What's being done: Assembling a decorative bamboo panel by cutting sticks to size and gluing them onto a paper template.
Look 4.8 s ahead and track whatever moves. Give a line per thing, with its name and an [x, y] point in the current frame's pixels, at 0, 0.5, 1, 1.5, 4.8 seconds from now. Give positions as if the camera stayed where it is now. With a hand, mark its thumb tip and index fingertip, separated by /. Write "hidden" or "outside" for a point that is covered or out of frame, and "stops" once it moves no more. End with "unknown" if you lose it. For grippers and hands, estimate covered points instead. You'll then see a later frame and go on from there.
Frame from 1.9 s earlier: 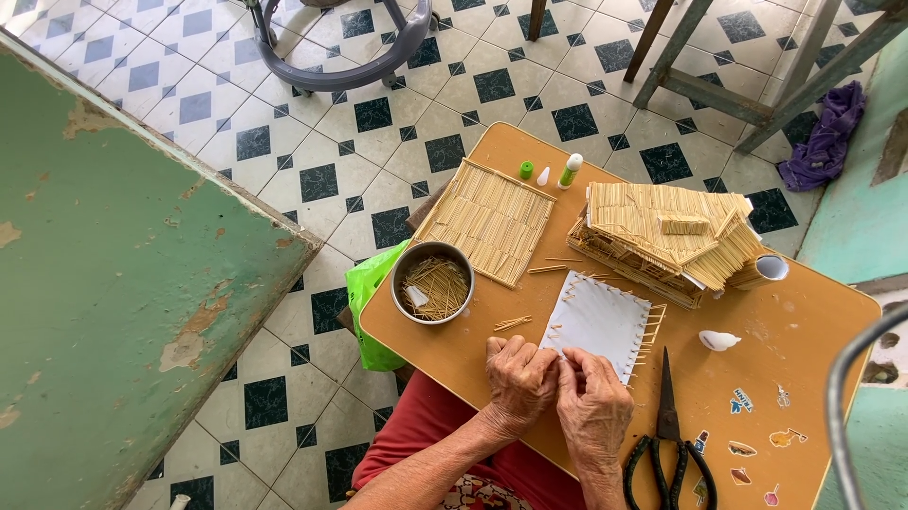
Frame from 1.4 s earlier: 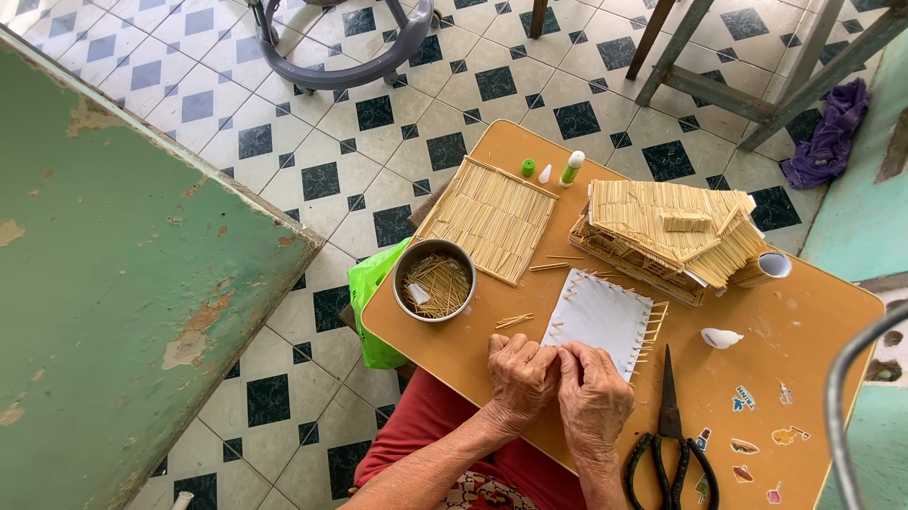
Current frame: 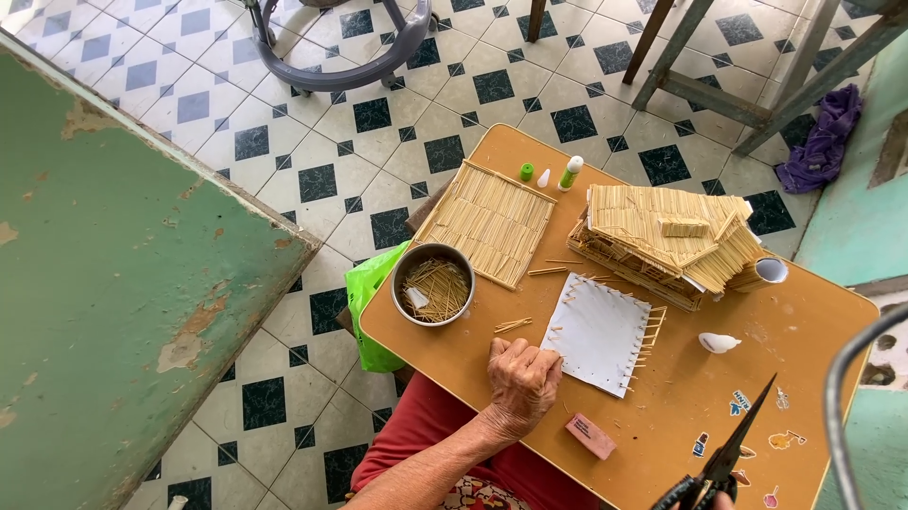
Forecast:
black-handled scissors: [717, 469] [594, 428] [581, 424] [582, 421] [671, 442]
right hand: [652, 492]/[675, 467] [590, 484]/[609, 461] [579, 476]/[599, 461] [574, 476]/[598, 466] [639, 452]/[646, 442]

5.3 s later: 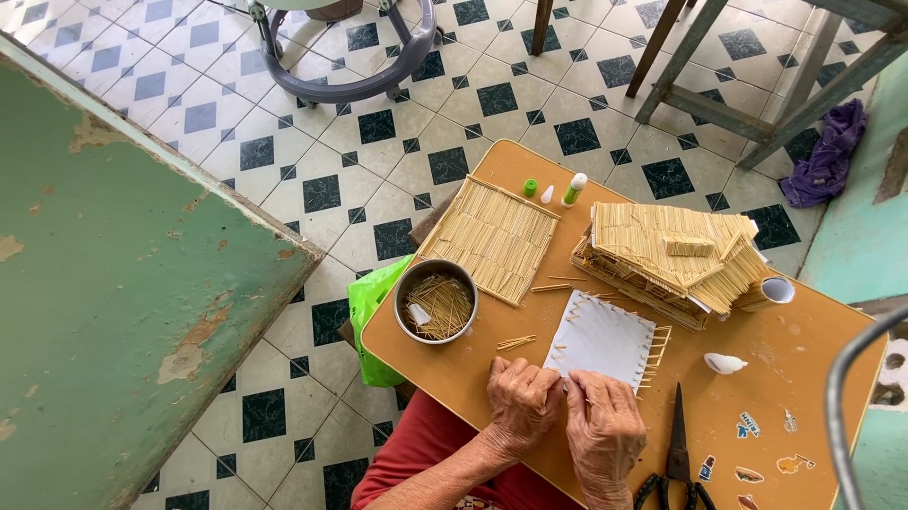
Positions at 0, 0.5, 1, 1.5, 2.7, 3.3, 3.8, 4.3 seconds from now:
left hand: [556, 369]/[549, 390] [538, 385]/[547, 382] [536, 376]/[555, 369] [544, 373]/[564, 368] [559, 370]/[560, 369] [530, 378]/[529, 377] [515, 380]/[525, 377] [525, 396]/[536, 404]
right hand: [566, 380]/[575, 371] [568, 375]/[573, 368] [568, 374]/[573, 366] [566, 376]/[572, 366] [570, 376]/[573, 369] [580, 386]/[583, 372] [583, 401]/[588, 389] [550, 413]/[557, 402]

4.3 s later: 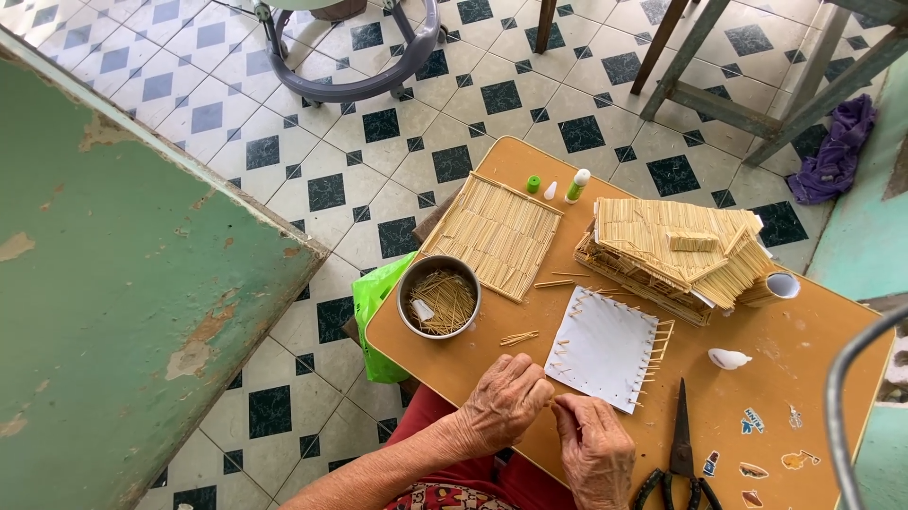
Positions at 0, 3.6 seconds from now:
right hand: [552, 408]/[559, 397] [718, 459]/[665, 475]

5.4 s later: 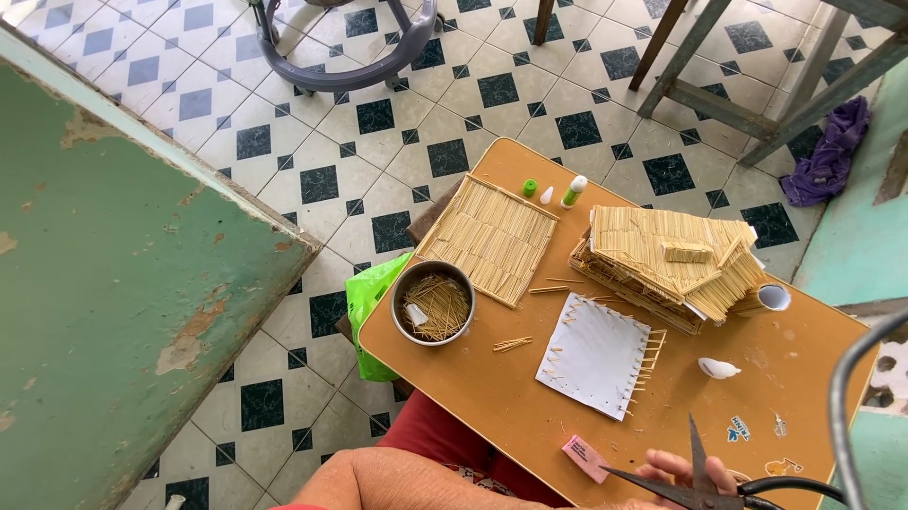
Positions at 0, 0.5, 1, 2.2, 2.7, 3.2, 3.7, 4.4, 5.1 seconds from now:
black-handled scissors: [707, 496] [742, 493] [716, 484] [599, 419] [598, 420] [585, 418] [575, 420] [609, 441] [606, 430]
right hand: [721, 500]/[715, 460] [713, 472]/[728, 460] [694, 480]/[700, 445] [584, 414]/[583, 391] [582, 414]/[583, 392] [572, 413]/[574, 395] [566, 414]/[569, 397] [593, 430]/[593, 408] [591, 421]/[592, 400]

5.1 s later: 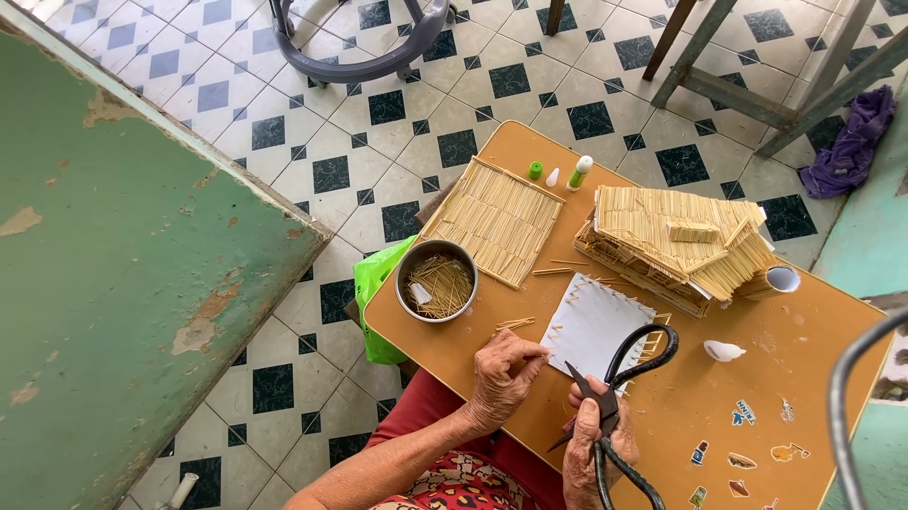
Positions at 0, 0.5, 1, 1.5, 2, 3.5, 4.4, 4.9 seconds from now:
black-handled scissors: [606, 411] [606, 408] [605, 408] [603, 409] [638, 438] [679, 447] [672, 449] [672, 449]
right hand: [591, 401]/[593, 381] [589, 401]/[593, 381] [590, 401]/[593, 382] [589, 402]/[591, 382] [620, 427]/[626, 408] [684, 450]/[671, 429] [564, 367]/[566, 350] [579, 367]/[558, 350]

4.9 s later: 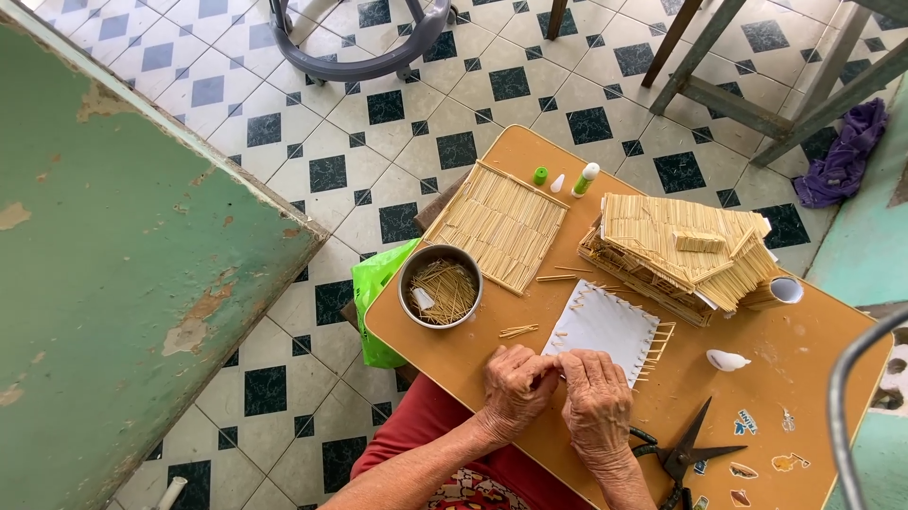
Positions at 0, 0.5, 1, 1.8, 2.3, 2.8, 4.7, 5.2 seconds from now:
black-handled scissors: [675, 460] [675, 460] [676, 459] [685, 470] [645, 466] [607, 461] [589, 443] hidden
pink eraser: [593, 447] [593, 447] [593, 447] [609, 477] [619, 488] stops
right hand: [583, 374]/[562, 357] [636, 418]/[647, 409] [643, 468]/[709, 476] [639, 481]/[694, 492] unknown

